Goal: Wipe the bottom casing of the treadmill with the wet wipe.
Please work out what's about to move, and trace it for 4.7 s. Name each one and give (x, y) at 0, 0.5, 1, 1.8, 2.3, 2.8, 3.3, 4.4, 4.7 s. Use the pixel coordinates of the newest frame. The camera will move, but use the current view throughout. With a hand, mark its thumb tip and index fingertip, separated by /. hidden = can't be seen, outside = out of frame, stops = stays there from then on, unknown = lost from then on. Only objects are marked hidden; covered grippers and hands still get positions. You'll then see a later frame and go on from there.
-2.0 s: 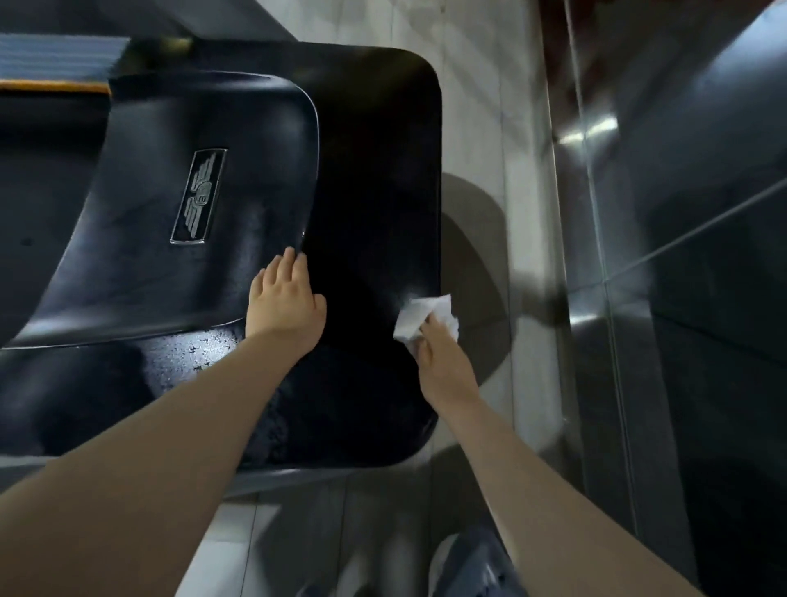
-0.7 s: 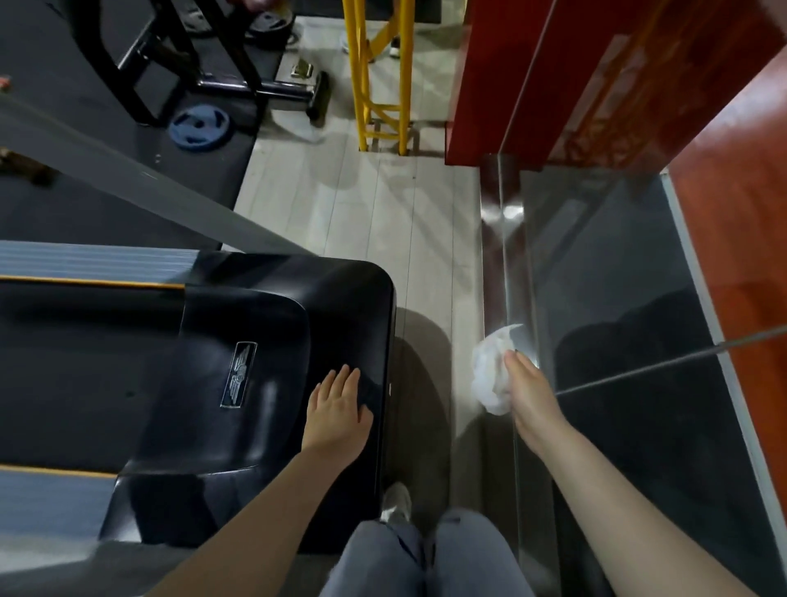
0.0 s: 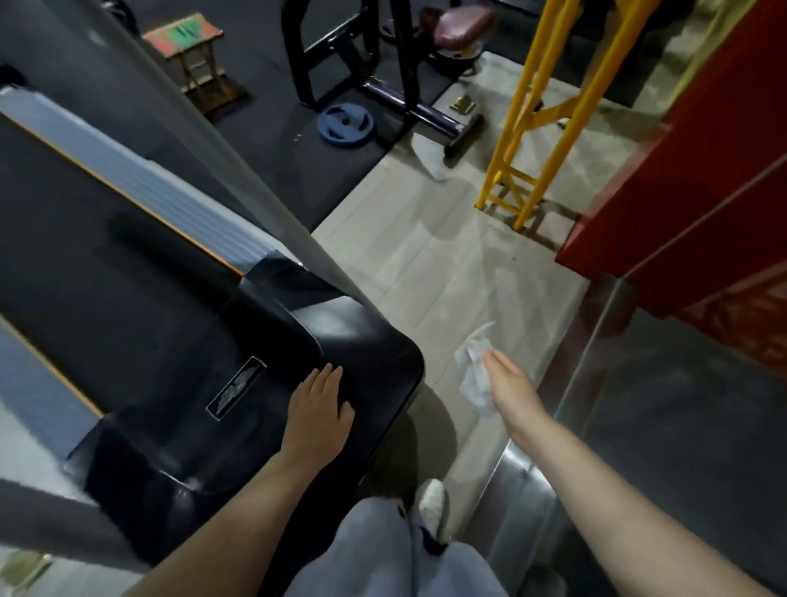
white wet wipe: (476, 370) (399, 265) (339, 219) (307, 323) (294, 407) (278, 391) (244, 371) (253, 316) (286, 340)
left hand: (345, 399)/(336, 366) (311, 350)/(293, 337) (295, 315)/(276, 320) (342, 378)/(326, 393) (350, 393)/(331, 411) (352, 386)/(333, 407) (332, 385)/(312, 406) (345, 378)/(325, 397) (357, 377)/(338, 396)
right hand: (483, 355)/(468, 365) (401, 248)/(383, 251) (340, 206)/(328, 220) (297, 318)/(300, 327) (307, 406)/(297, 422) (298, 388)/(280, 400) (266, 378)/(245, 384) (262, 328)/(250, 325) (309, 344)/(288, 353)

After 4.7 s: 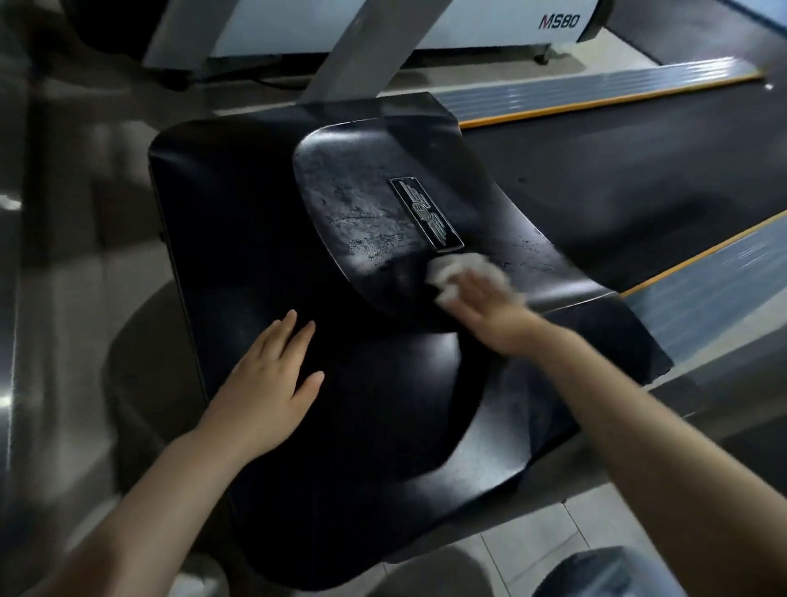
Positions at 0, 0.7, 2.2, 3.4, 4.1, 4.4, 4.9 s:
white wet wipe: (467, 277) (335, 319) (308, 375) (583, 322) (638, 341) (581, 363) (634, 340)
left hand: (323, 364)/(310, 310) (257, 399)/(252, 345) (243, 350)/(240, 305) (433, 331)/(442, 311) stops
right hand: (442, 312)/(444, 283) (327, 362)/(320, 333) (292, 432)/(289, 381) (552, 312)/(585, 309) (613, 322)/(639, 334) (579, 350)/(579, 352) (621, 334)/(668, 362)

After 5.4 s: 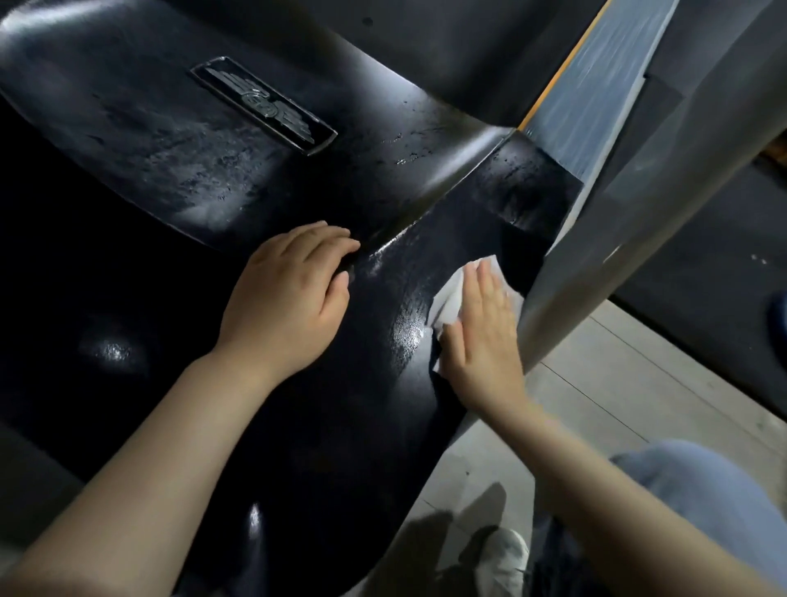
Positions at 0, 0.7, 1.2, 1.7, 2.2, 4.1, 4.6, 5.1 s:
white wet wipe: (470, 305) (436, 352) (372, 461) (359, 497) (398, 455) hidden hidden (439, 486)
left hand: (341, 273)/(351, 244) (264, 391)/(233, 325) (176, 550)/(146, 489) (150, 538)/(122, 470) (234, 412)/(210, 353) outside (260, 537)/(221, 464) (433, 388)/(431, 332)
right hand: (456, 319)/(471, 266) (412, 395)/(399, 330) (382, 537)/(317, 518) (372, 549)/(302, 556) (420, 495)/(371, 525) unknown

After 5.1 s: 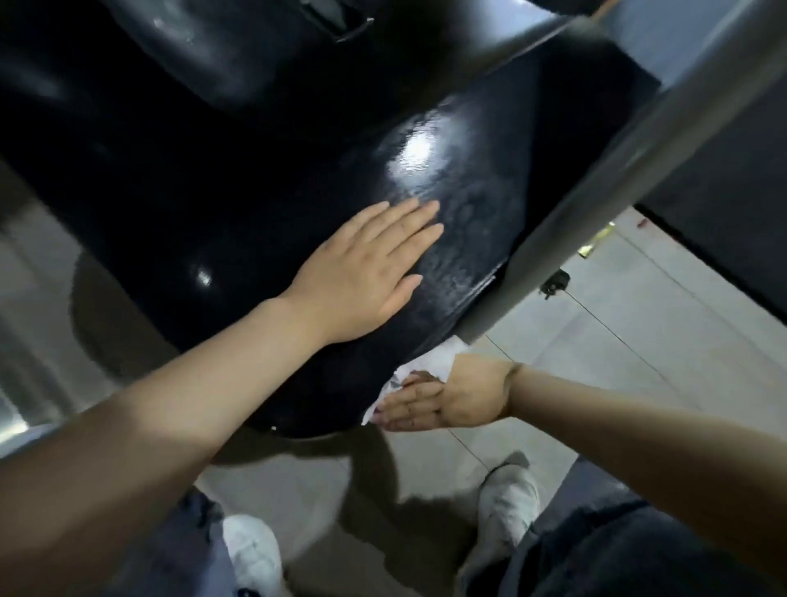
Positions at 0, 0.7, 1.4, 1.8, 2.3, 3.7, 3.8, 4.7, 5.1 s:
white wet wipe: (421, 372) (387, 403) (401, 382) (369, 341) (179, 300) (20, 190) (34, 209) (10, 164) outside
left hand: (417, 271)/(426, 221) (416, 267)/(429, 221) (417, 270)/(429, 222) (361, 234)/(404, 222) (38, 296)/(35, 269) (8, 182)/(72, 173) (17, 195)/(85, 190) (16, 156)/(5, 163) outside
right hand: (420, 392)/(377, 385) (409, 413)/(392, 380) (407, 356)/(434, 336) (337, 366)/(363, 317) (149, 337)/(107, 291) (10, 152)/outside (12, 152)/outside (17, 147)/(16, 95) (27, 153)/(27, 101)

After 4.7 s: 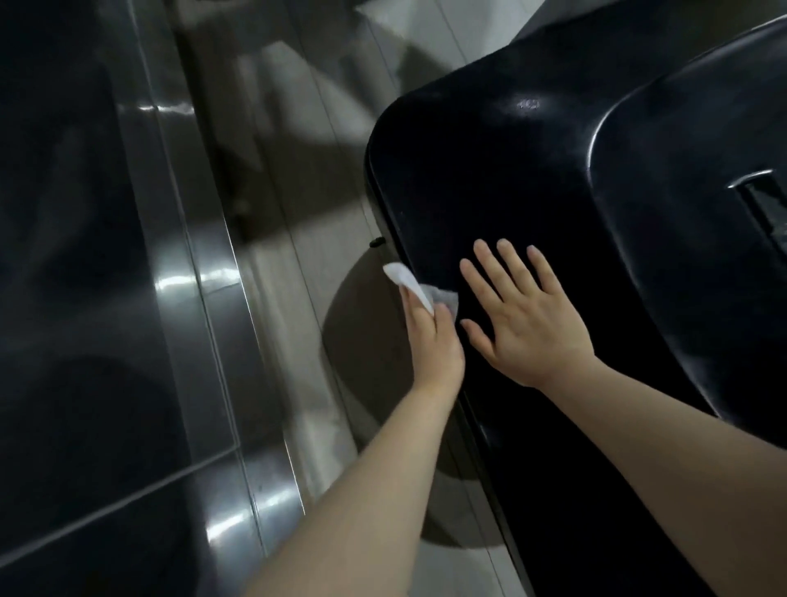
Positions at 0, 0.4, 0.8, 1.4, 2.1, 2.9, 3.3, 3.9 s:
white wet wipe: (421, 292) (390, 216) (370, 128) (474, 67) (355, 191) (393, 119) (537, 307) hidden
left hand: (438, 298)/(408, 279) (404, 222)/(382, 210) (374, 136)/(384, 141) (489, 64)/(473, 105) (377, 194)/(391, 196) (375, 99)/(399, 111) (436, 209)/(521, 238) unknown
right hand: (468, 319)/(475, 260) (470, 321)/(476, 264) (499, 108)/(517, 75) (497, 118)/(516, 89) (496, 113)/(517, 81) (546, 158)/(558, 115) (758, 319)/(687, 273) unknown

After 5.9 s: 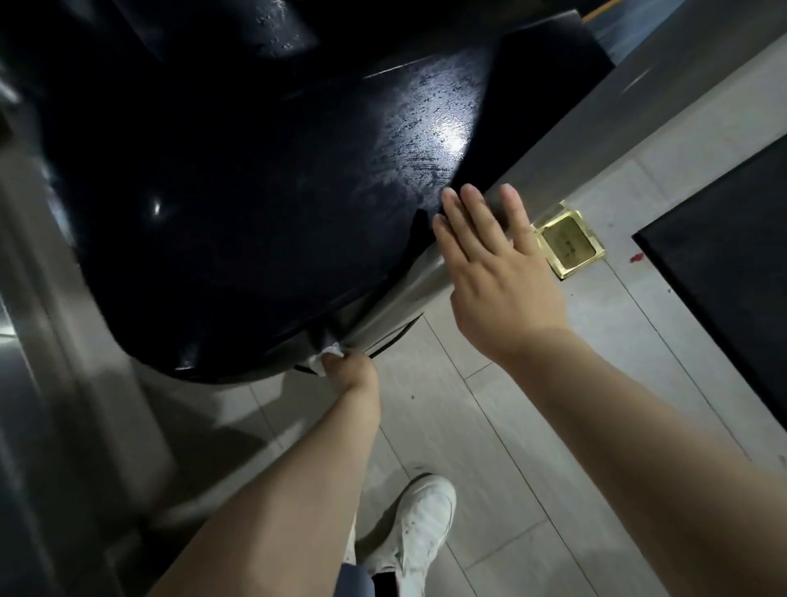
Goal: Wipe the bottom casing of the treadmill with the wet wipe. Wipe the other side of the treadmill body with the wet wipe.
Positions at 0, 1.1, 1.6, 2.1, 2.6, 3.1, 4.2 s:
white wet wipe: (326, 358) (644, 66) outside hidden hidden hidden hidden
left hand: (344, 350)/(335, 354) (655, 155)/(670, 55) outside unknown
right hand: (453, 270)/(442, 205) outside unknown

